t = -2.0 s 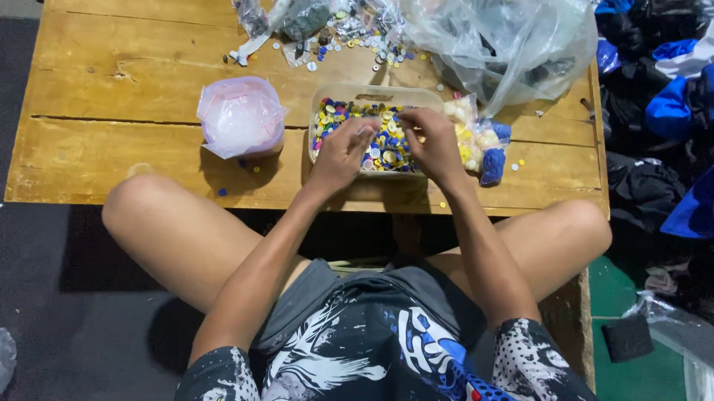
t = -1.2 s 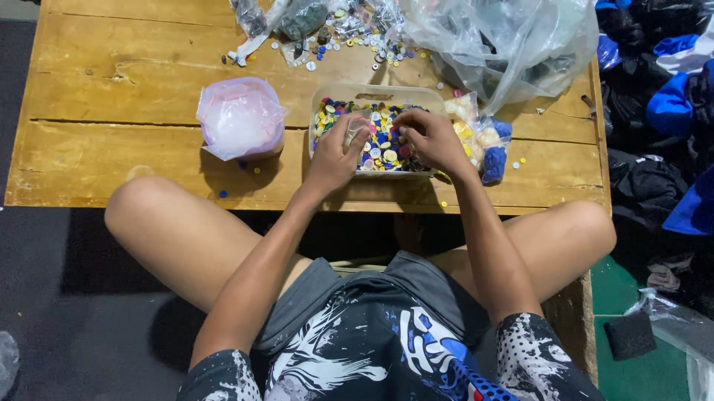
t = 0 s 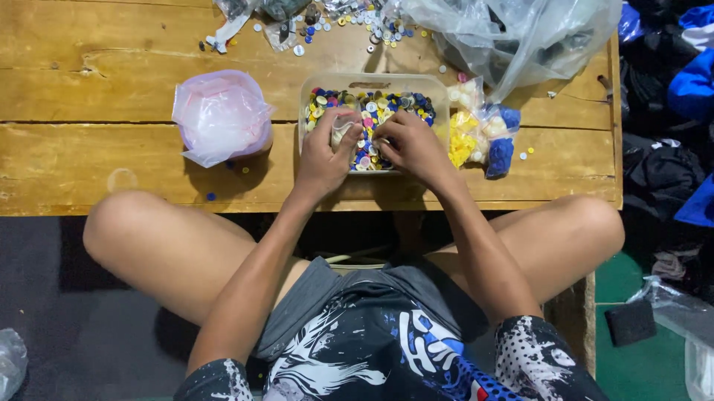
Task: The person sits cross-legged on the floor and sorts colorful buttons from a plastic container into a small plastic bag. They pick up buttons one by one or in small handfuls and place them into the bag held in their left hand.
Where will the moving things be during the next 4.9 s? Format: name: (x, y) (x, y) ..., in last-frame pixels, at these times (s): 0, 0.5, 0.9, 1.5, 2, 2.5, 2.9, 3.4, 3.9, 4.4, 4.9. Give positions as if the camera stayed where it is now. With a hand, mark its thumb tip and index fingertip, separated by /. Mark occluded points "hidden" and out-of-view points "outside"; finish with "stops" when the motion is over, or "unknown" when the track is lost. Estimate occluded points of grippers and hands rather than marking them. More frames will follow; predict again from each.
small clear plastic bag of cream buttons: (344, 131) (356, 126) (366, 128) (347, 108) (342, 99) (323, 99) (321, 105) (327, 105) (328, 113) stops
left hand: (360, 124)/(356, 117) (377, 123)/(371, 112) (378, 141)/(375, 119) (368, 103)/(358, 102) (357, 102)/(349, 85) (339, 89)/(339, 88) (334, 91)/(339, 97) (339, 97)/(343, 99) (344, 101)/(340, 99) stops
right hand: (378, 145)/(374, 136) (380, 121)/(375, 113) (378, 109)/(375, 98) (396, 112)/(390, 103) (391, 132)/(369, 101) (410, 135)/(403, 137) (373, 134)/(358, 118) (383, 138)/(380, 136) (370, 158)/(360, 147) (367, 154)/(362, 149) (376, 141)/(375, 140)

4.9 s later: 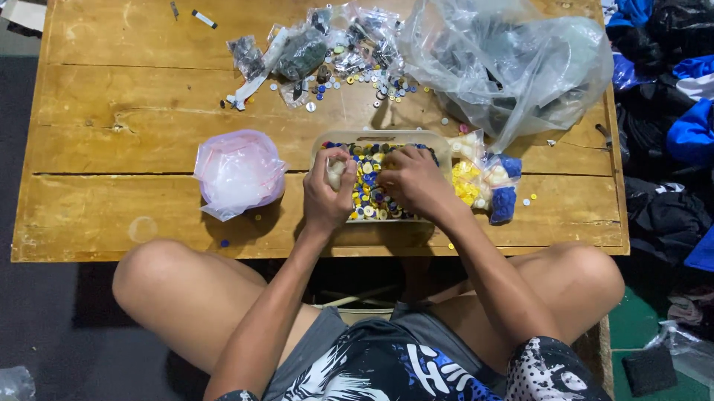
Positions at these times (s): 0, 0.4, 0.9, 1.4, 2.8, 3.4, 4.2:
small clear plastic bag of cream buttons: (335, 173) (333, 173) (334, 172) (341, 175) (368, 182) (358, 165) (352, 160)
left hand: (353, 162)/(348, 158) (349, 161)/(346, 158) (351, 162)/(348, 158) (359, 165)/(353, 161) (377, 200)/(377, 169) (375, 176)/(355, 139) (363, 169)/(354, 145)
right hand: (383, 188)/(382, 186) (368, 205)/(361, 196) (368, 202)/(362, 193) (383, 180)/(378, 175) (386, 161)/(378, 157) (423, 158)/(422, 158) (405, 184)/(403, 178)

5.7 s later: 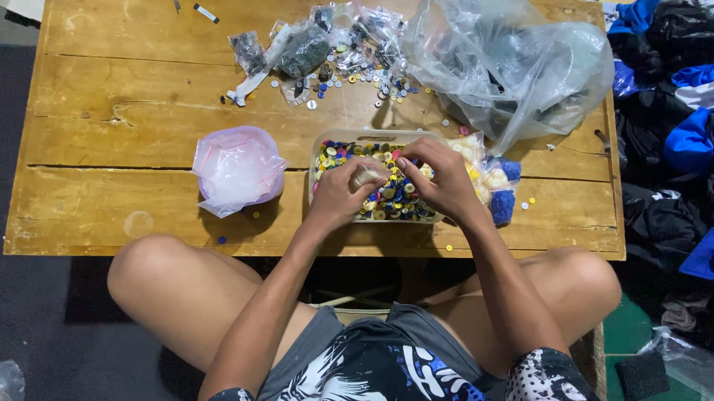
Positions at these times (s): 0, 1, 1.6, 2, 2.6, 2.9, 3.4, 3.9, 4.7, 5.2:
small clear plastic bag of cream buttons: (368, 175) (359, 161) (360, 164) (348, 162) (343, 164) (336, 163) (332, 161) (339, 168) stops
left hand: (375, 182)/(378, 166) (371, 173)/(368, 158) (374, 172)/(370, 155) (366, 169)/(356, 144) (359, 163)/(353, 149) (353, 161)/(351, 149) (346, 158)/(346, 161) (363, 160)/(351, 155) (370, 164)/(359, 153) (359, 158)/(355, 148)
right hand: (399, 160)/(397, 160) (398, 180)/(390, 157) (400, 180)/(393, 172) (405, 170)/(401, 150) (400, 183)/(394, 178) (380, 181)/(372, 165) (383, 195)/(380, 183) (410, 179)/(399, 172) (377, 206)/(361, 184) (418, 165)/(411, 153)

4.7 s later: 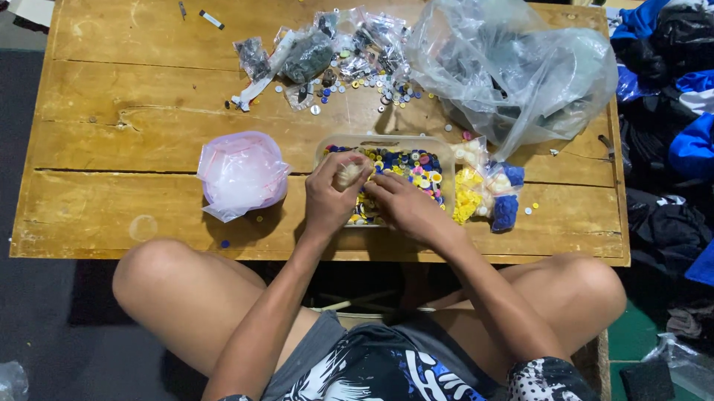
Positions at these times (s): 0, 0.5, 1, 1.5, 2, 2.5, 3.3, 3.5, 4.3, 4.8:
small clear plastic bag of cream buttons: (350, 173) (346, 170) (349, 173) (355, 176) (374, 183) stops
left hand: (374, 169)/(363, 158) (363, 163)/(359, 153) (367, 165)/(363, 156) (375, 170)/(370, 160) (376, 192)/(381, 175) (375, 200)/(382, 170) (378, 196)/(388, 173) (375, 191)/(387, 175) (377, 189)/(380, 188) (381, 195)/(385, 177)
right hand: (381, 211)/(365, 188) (421, 169)/(415, 157) (401, 170)/(399, 156) (395, 173)/(387, 163) (389, 165)/(386, 154) (380, 184)/(373, 175) (394, 175)/(384, 169) (389, 177)/(380, 167) (391, 180)/(381, 171) (390, 184)/(382, 178)

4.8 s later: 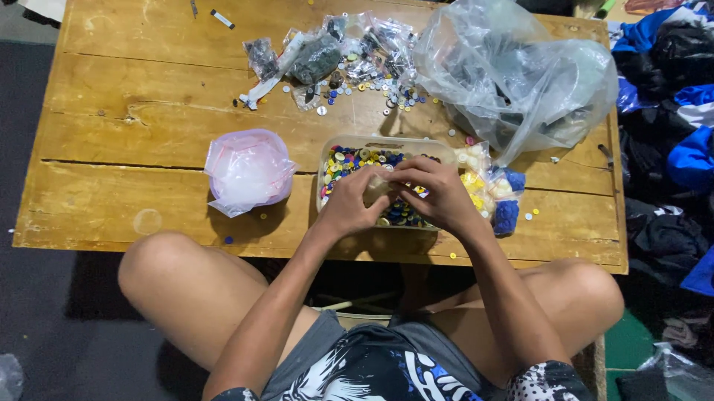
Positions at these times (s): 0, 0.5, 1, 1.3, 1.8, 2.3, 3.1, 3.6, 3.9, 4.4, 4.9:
small clear plastic bag of cream buttons: (379, 183) (379, 179) (372, 179) (370, 179) (368, 173) (367, 175) (346, 166) stops
left hand: (386, 197)/(390, 179) (380, 191)/(386, 176) (394, 184)/(379, 167) (389, 181)/(378, 167) (390, 176)/(374, 161) (387, 175)/(374, 161) (362, 159)/(358, 152) (360, 163)/(354, 155) (357, 161)/(352, 153) (363, 164)/(354, 156) (364, 164)/(358, 157)
right hand: (396, 186)/(388, 179) (392, 182)/(387, 180) (389, 192)/(389, 170) (393, 199)/(386, 179) (403, 176)/(394, 163) (410, 179)/(395, 161) (382, 186)/(382, 178) (403, 174)/(394, 162) (371, 193)/(369, 183) (403, 176)/(396, 166) (419, 182)/(413, 179)

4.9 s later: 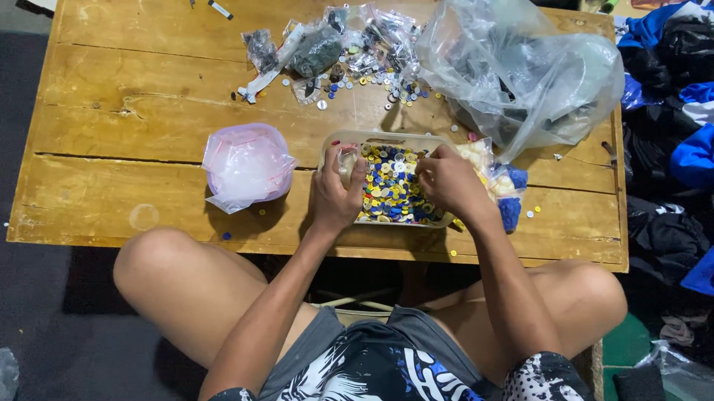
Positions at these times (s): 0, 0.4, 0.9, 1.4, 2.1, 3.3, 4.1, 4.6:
right hand: (421, 177)/(415, 174) (395, 182)/(388, 166) (398, 184)/(389, 174) (445, 159)/(437, 144) (435, 188)/(425, 184) (410, 165)/(402, 159) (427, 186)/(423, 178) (422, 163)/(413, 154)

